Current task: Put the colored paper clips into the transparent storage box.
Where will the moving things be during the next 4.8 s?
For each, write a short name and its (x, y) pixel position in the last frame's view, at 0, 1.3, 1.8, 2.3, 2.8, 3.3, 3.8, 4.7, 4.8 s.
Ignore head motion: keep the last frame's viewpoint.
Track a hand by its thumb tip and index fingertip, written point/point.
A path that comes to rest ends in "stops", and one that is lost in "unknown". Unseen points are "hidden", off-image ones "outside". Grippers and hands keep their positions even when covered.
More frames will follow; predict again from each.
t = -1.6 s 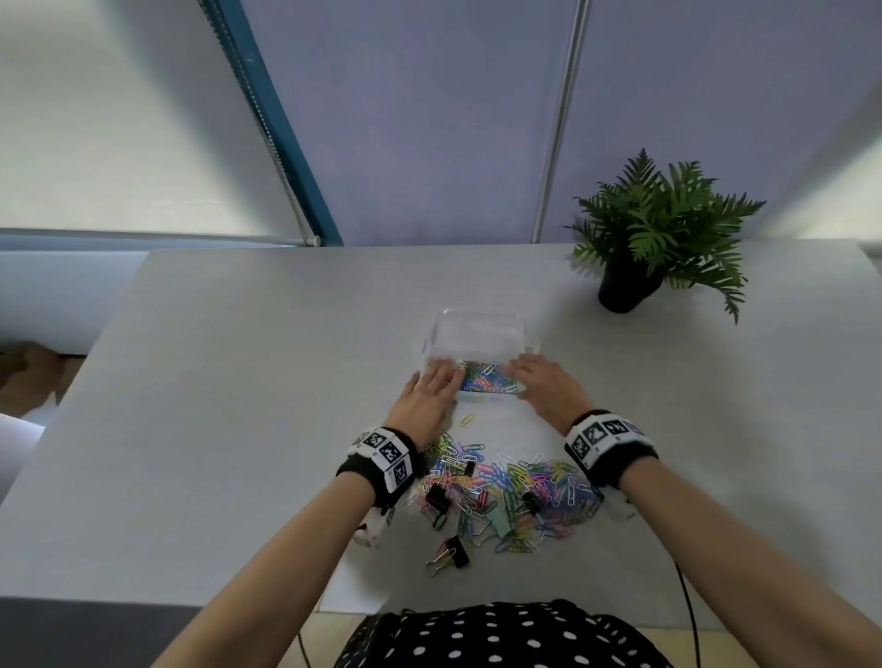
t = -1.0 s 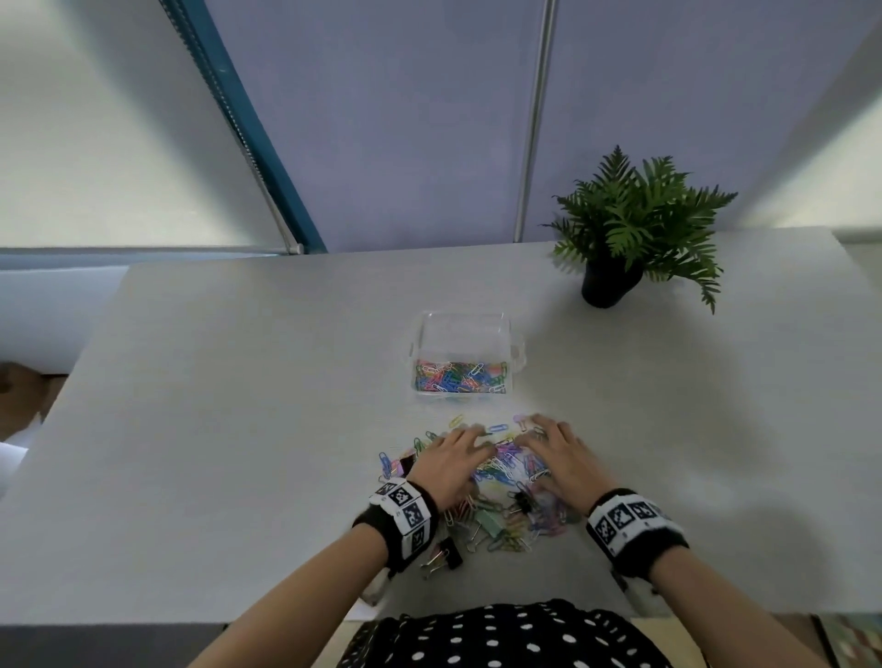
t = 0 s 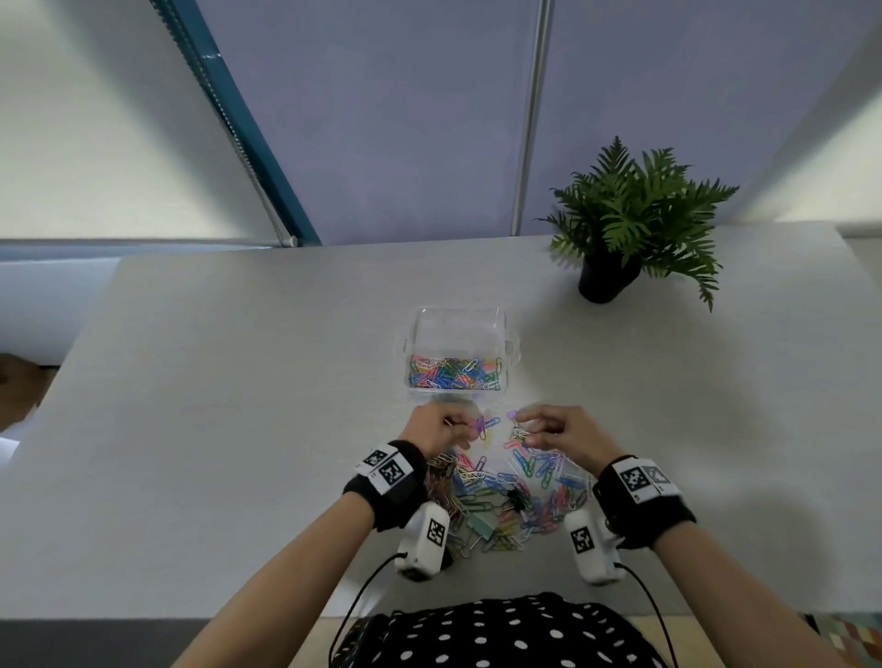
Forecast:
left hand: (476, 436)/(474, 432) (454, 422)/(460, 407) (461, 431)/(466, 420) (457, 396)/(461, 392) (440, 384)/(458, 363) (501, 467)/(511, 418) (486, 444)/(496, 433) (430, 358)/(439, 357) (428, 355)/(440, 355)
right hand: (527, 445)/(516, 422) (515, 444)/(514, 435) (516, 438)/(506, 433) (504, 396)/(499, 398) (487, 371)/(480, 369) (538, 470)/(519, 434) (526, 441)/(524, 438) (496, 372)/(498, 365) (487, 369)/(485, 363)

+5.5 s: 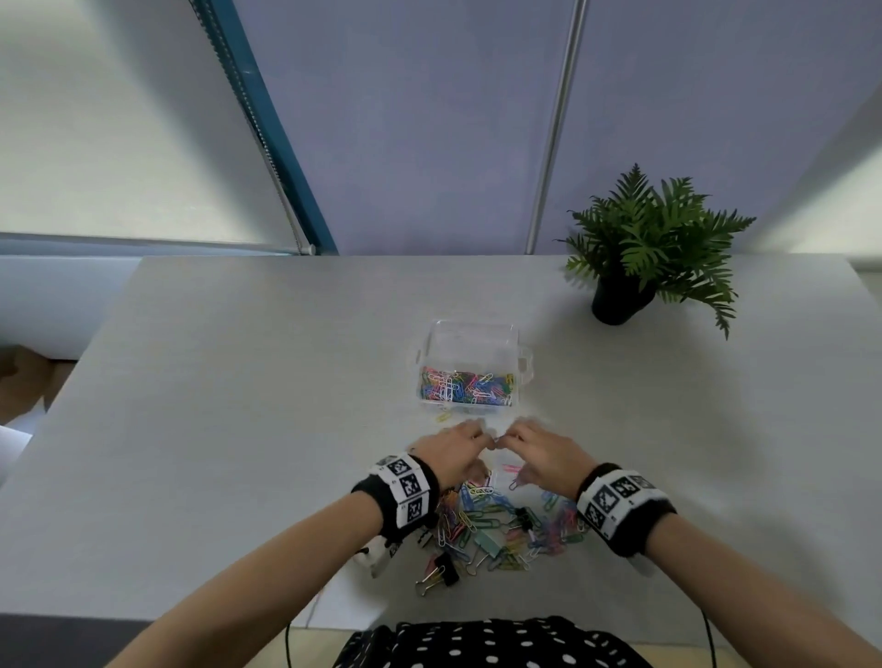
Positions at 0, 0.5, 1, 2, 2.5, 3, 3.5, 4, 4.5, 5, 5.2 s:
left hand: (483, 473)/(491, 441) (480, 462)/(488, 448) (479, 429)/(481, 419) (473, 480)/(475, 448) (475, 453)/(484, 453) (459, 382)/(466, 380) (436, 396)/(448, 403) (457, 438)/(466, 421) (474, 455)/(480, 452) (471, 469)/(477, 465) (477, 454)/(483, 454)
right hand: (514, 474)/(500, 442) (513, 460)/(513, 452) (513, 451)/(519, 448) (501, 482)/(491, 452) (521, 471)/(517, 466) (491, 467)/(487, 454) (502, 455)/(494, 452) (492, 411)/(485, 405) (490, 474)/(493, 447) (500, 471)/(491, 458) (499, 478)/(500, 468)

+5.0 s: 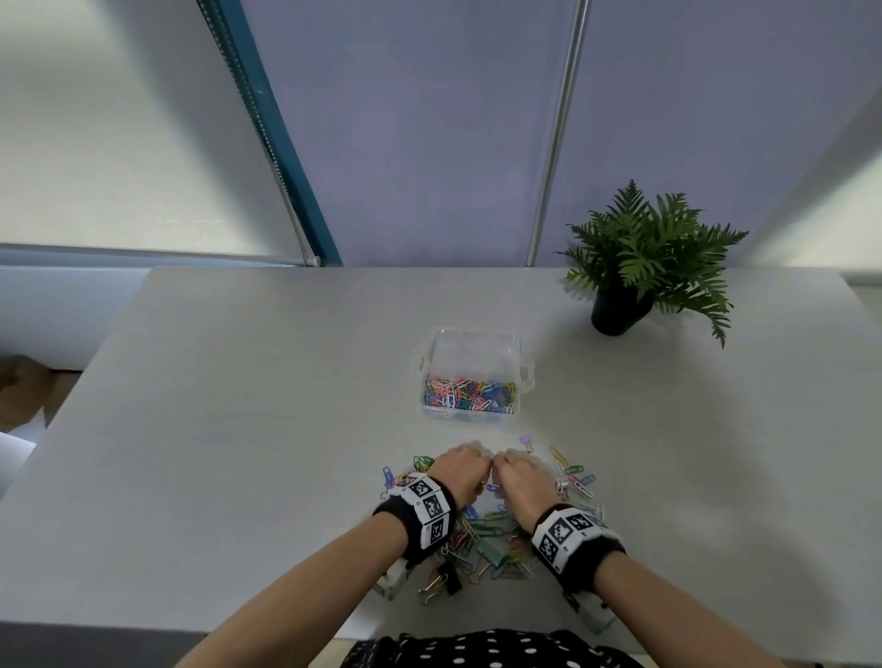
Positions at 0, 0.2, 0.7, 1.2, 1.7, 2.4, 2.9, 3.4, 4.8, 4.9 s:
left hand: (474, 477)/(480, 473) (480, 462)/(485, 462) (463, 381)/(469, 380) (466, 442)/(470, 424) (502, 477)/(514, 443) (466, 454)/(472, 453) (457, 381)/(464, 376) (465, 403)/(485, 401) (423, 406)/(431, 390) (423, 406)/(431, 389)
right hand: (502, 479)/(494, 466) (502, 486)/(503, 476) (497, 390)/(491, 382) (576, 456)/(569, 442) (533, 486)/(519, 459) (545, 465)/(539, 448) (511, 380)/(504, 373) (584, 451)/(566, 450) (495, 393)/(496, 394) (492, 397)/(499, 393)

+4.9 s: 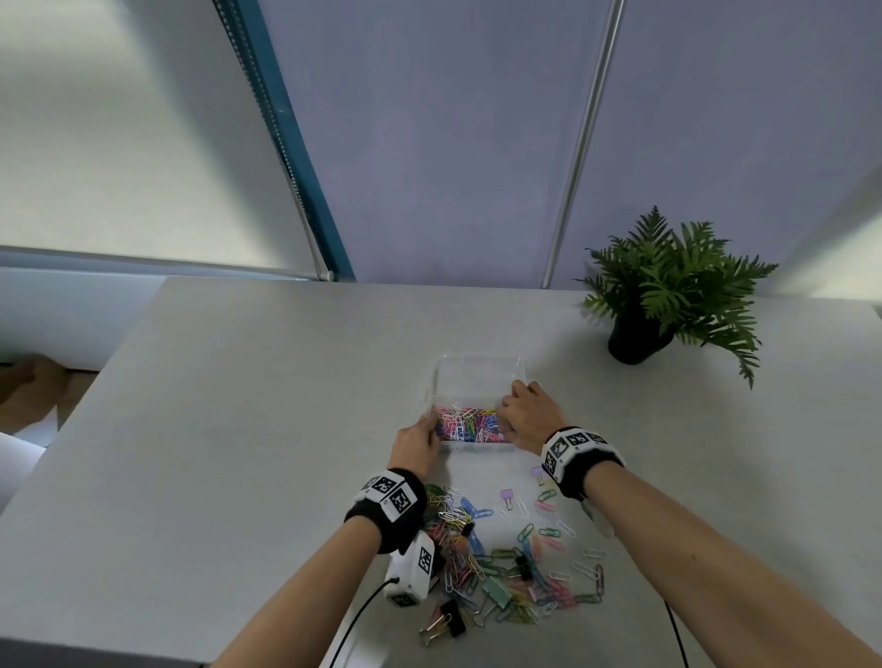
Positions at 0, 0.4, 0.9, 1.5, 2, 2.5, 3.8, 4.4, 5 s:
left hand: (431, 432)/(440, 414) (429, 430)/(437, 407) (431, 430)/(441, 412) (523, 522)/(548, 513) (534, 534)/(548, 508) (531, 516)/(541, 502) (507, 497)/(517, 496) (523, 515)/(540, 502) (508, 496)/(512, 487)
right hand: (503, 425)/(510, 421) (508, 449)/(511, 437) (499, 410)/(502, 411) (581, 526)/(574, 508) (573, 571)/(568, 521) (561, 543)/(564, 533) (592, 582)/(598, 555) (558, 552)/(559, 534) (568, 525)/(569, 523)

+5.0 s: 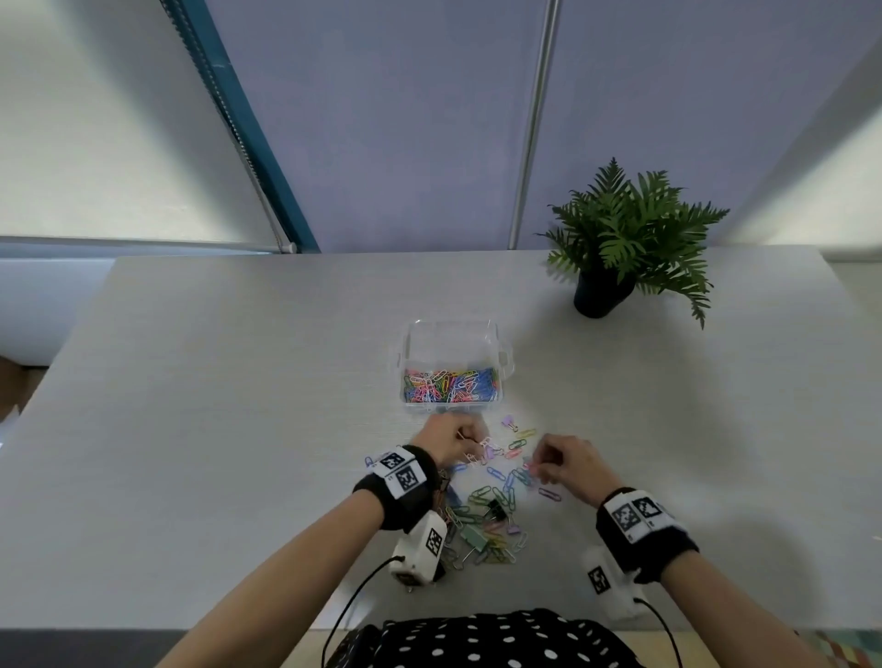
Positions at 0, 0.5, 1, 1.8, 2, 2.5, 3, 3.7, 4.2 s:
left hand: (481, 448)/(485, 440) (451, 362)/(455, 359) (465, 402)/(489, 407) (482, 469)/(498, 453) (482, 466)/(491, 454) (479, 487)/(481, 454) (458, 455)/(475, 460) (409, 375)/(417, 377) (476, 432)/(491, 426)
right hand: (538, 471)/(539, 468) (493, 370)/(499, 365) (530, 412)/(523, 409) (510, 490)/(523, 466) (509, 489)/(517, 458) (523, 482)/(511, 465) (521, 495)/(512, 463) (496, 402)/(495, 399) (540, 415)/(532, 412)

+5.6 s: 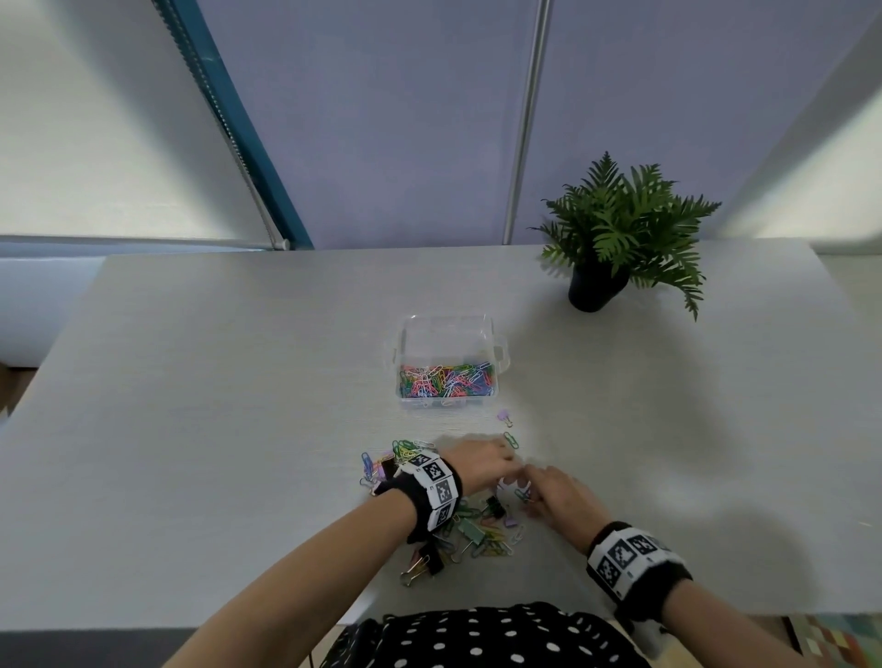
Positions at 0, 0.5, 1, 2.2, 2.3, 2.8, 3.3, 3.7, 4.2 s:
pile of colored paper clips: (459, 512) (459, 512) (459, 512) (420, 473) stops
left hand: (493, 472)/(506, 472) (477, 492)/(490, 471) (460, 386)/(462, 381) (455, 520)/(468, 504) (459, 511)/(471, 499) (488, 449)/(494, 437) (450, 374)/(452, 372) (423, 376)/(433, 366) (506, 484)/(519, 450)
right hand: (524, 501)/(519, 480) (543, 552)/(538, 509) (496, 420)/(504, 416) (514, 472)/(515, 467) (518, 469)/(521, 465) (529, 444)/(529, 440) (490, 374)/(489, 371) (523, 397)/(513, 397) (530, 489)/(514, 438)

